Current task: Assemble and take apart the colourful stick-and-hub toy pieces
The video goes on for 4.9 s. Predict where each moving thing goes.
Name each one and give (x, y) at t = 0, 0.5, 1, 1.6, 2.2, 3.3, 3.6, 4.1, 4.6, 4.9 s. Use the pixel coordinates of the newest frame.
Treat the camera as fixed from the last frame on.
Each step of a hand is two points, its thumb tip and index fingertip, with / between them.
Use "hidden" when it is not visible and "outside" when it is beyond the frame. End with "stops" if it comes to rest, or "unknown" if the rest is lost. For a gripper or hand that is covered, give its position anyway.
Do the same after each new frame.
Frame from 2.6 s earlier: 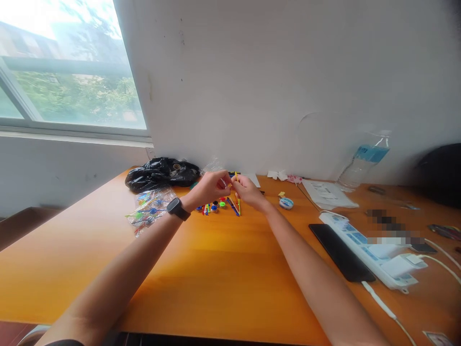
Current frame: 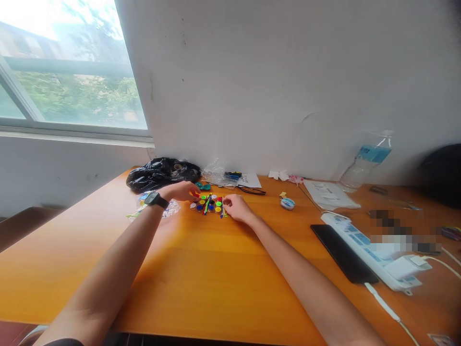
clear plastic toy bag: (144, 199) (152, 200) (145, 194) (174, 176) (234, 180) (242, 207) (244, 202) (236, 180) (206, 175) (203, 174)
blue toy stick: hidden hidden hidden hidden hidden (262, 234) (262, 234) (262, 234) (262, 234) (254, 227)
green toy stick: hidden hidden hidden hidden hidden hidden (247, 203) (269, 223) stops
left hand: (198, 202)/(199, 198) (161, 193)/(159, 186) (147, 189)/(140, 189) (178, 166)/(178, 167) (222, 177)/(223, 182) (248, 199)/(242, 200) (245, 197)/(237, 203) (236, 179)/(233, 173) (209, 176)/(202, 169) (205, 181)/(199, 170)
right hand: (224, 206)/(221, 207) (229, 198)/(229, 198) (232, 195)/(232, 197) (226, 185)/(224, 184) (251, 182)/(246, 176) (249, 201)/(241, 202) (249, 190)/(244, 192) (253, 195)/(243, 199) (248, 215)/(242, 209) (248, 233)/(247, 222)

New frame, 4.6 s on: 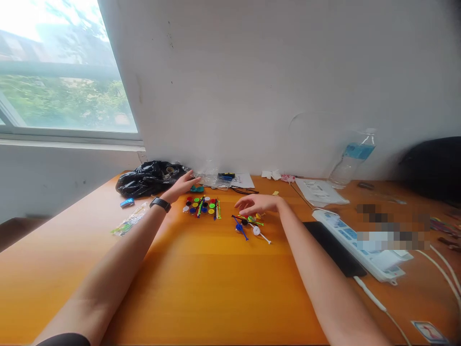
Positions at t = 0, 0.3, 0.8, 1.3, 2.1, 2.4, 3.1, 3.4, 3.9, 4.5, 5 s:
blue toy stick: (240, 229) (239, 227) (241, 219) (242, 210) (229, 187) (235, 188) (238, 204) (239, 205) stops
black toy stick: (244, 222) (244, 222) (244, 222) (244, 222) (244, 222) (244, 222) (243, 211) (242, 207) (234, 184) (237, 201) (240, 203)
blue round hub: hidden hidden hidden hidden (229, 185) (230, 185) (224, 201) stops
black round hub: hidden hidden hidden hidden hidden hidden hidden hidden (233, 183) (226, 205) (224, 207)
left hand: (201, 178)/(195, 171) (198, 183)/(191, 172) (193, 177)/(191, 167) (216, 189)/(219, 187) (231, 193)/(229, 191) (231, 191)/(230, 190) (225, 204)/(225, 201) (226, 191)/(227, 191) (235, 187)/(235, 183) (230, 213)/(232, 208) (214, 192)/(215, 193)
right hand: (240, 215)/(235, 210) (241, 234)/(240, 223) (238, 223)/(240, 217) (234, 199)/(236, 199) (227, 189)/(229, 186) (234, 191)/(233, 194) (243, 217)/(245, 211) (236, 207)/(239, 205) (234, 184)/(234, 181) (237, 205)/(238, 204) (241, 208)/(238, 203)

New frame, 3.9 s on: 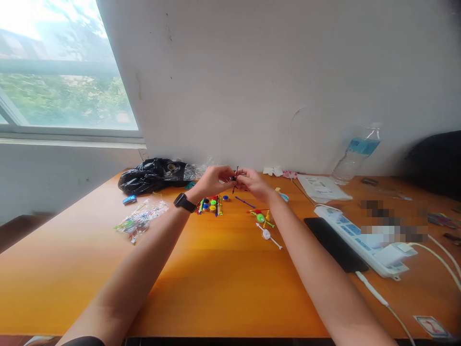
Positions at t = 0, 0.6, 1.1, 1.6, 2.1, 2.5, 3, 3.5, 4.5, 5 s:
black toy stick: (235, 180) (238, 197) (242, 199) stops
red toy stick: (257, 211) (257, 211) (257, 211) (257, 211) (254, 210) (248, 191) (242, 185) (240, 185) (239, 201) (238, 205)
black round hub: (234, 179) (227, 201) stops
left hand: (236, 183)/(236, 179) (231, 209)/(234, 204) (215, 189)/(216, 189) (210, 194)/(208, 197) (213, 186)/(214, 186) (224, 206)/(224, 202) (225, 210)/(225, 203) (232, 201)/(231, 190) (231, 215)/(230, 212) (226, 211)/(229, 207)
right hand: (235, 180)/(236, 177) (239, 201)/(240, 200) (243, 204)/(240, 199) (251, 208)/(249, 206) (259, 213)/(257, 210) (252, 198)/(255, 196) (244, 189)/(247, 185) (242, 188)/(245, 184) (239, 204)/(238, 198) (249, 211)/(254, 207)

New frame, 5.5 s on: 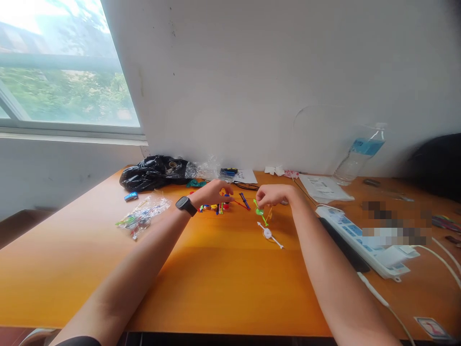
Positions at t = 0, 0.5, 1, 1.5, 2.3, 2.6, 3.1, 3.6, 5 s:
green toy stick: (259, 211) (238, 180) (236, 180) (237, 182) (250, 201) (252, 206) stops
yellow toy stick: (269, 216) (269, 216) (269, 216) (269, 216) (269, 216) (269, 216) (264, 216) (267, 215) (243, 178)
green round hub: hidden hidden (235, 179) (235, 181) (235, 194) stops
left hand: (233, 199)/(232, 196) (243, 187)/(242, 182) (234, 184)/(238, 180) (234, 190)/(238, 187) unknown
right hand: (259, 211)/(263, 208) (233, 182)/(239, 182) (235, 181)/(235, 178) (233, 184)/(240, 183) (241, 205)/(245, 195) (244, 204)/(243, 196) (267, 218)/(261, 212) (274, 220)/(266, 215) (241, 183)/(242, 179)

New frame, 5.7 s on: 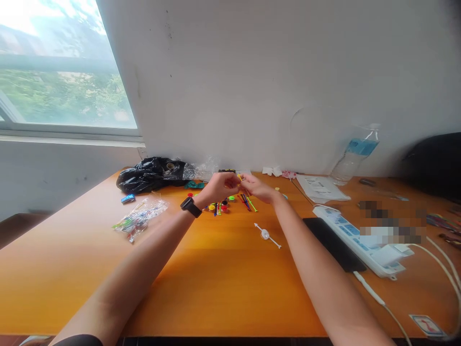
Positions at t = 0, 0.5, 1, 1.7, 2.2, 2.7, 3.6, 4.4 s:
green toy stick: (251, 204) (251, 204) (251, 204) (251, 204) (251, 204) (251, 204) hidden (240, 207)
yellow toy stick: (240, 181) (248, 198) (248, 200) (250, 204) (250, 204) (250, 204) hidden (240, 207)
white toy stick: (265, 235) (265, 235) (265, 235) (237, 182) (236, 184) (239, 193) (245, 200) (237, 208)
yellow round hub: (237, 181) (236, 206) (234, 206) (231, 205) stops
white round hub: hidden hidden hidden (236, 181) (235, 184) (235, 191) (241, 214) (231, 210)
left hand: (240, 188)/(240, 187) (242, 213)/(244, 212) (258, 225)/(262, 217) (236, 183)/(239, 183) (236, 187)/(240, 186) (235, 193)/(237, 194) (246, 227)/(247, 225) (229, 201)/(231, 199)
right hand: (238, 184)/(237, 184) (246, 202)/(248, 199) (256, 206)/(258, 206) (236, 182)/(235, 185) (236, 184)/(236, 184) (233, 188)/(240, 188) (243, 202)/(245, 198) (235, 205)/(236, 200)

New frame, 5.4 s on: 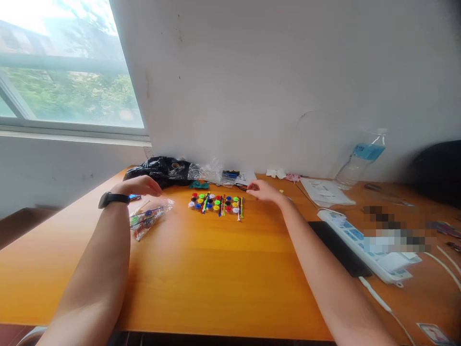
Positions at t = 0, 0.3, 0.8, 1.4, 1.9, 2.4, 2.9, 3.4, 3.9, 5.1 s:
clear plastic toy bag: (155, 215) (157, 214) (228, 199) (237, 178) (237, 231) (242, 212) (235, 195) (194, 169) (199, 173) (199, 173)
black stick-and-hub toy: hidden hidden hidden (230, 187) (228, 231) (243, 222) (253, 238) (253, 238) (256, 234) (264, 215)
right hand: (247, 192)/(248, 191) (238, 189)/(240, 189) (230, 181)/(223, 171) (257, 172)/(257, 167) (254, 226)/(245, 221) (253, 226)/(242, 222) (258, 225)/(243, 222) (253, 219)/(249, 217) (258, 242)/(259, 237) (266, 223)/(266, 224)

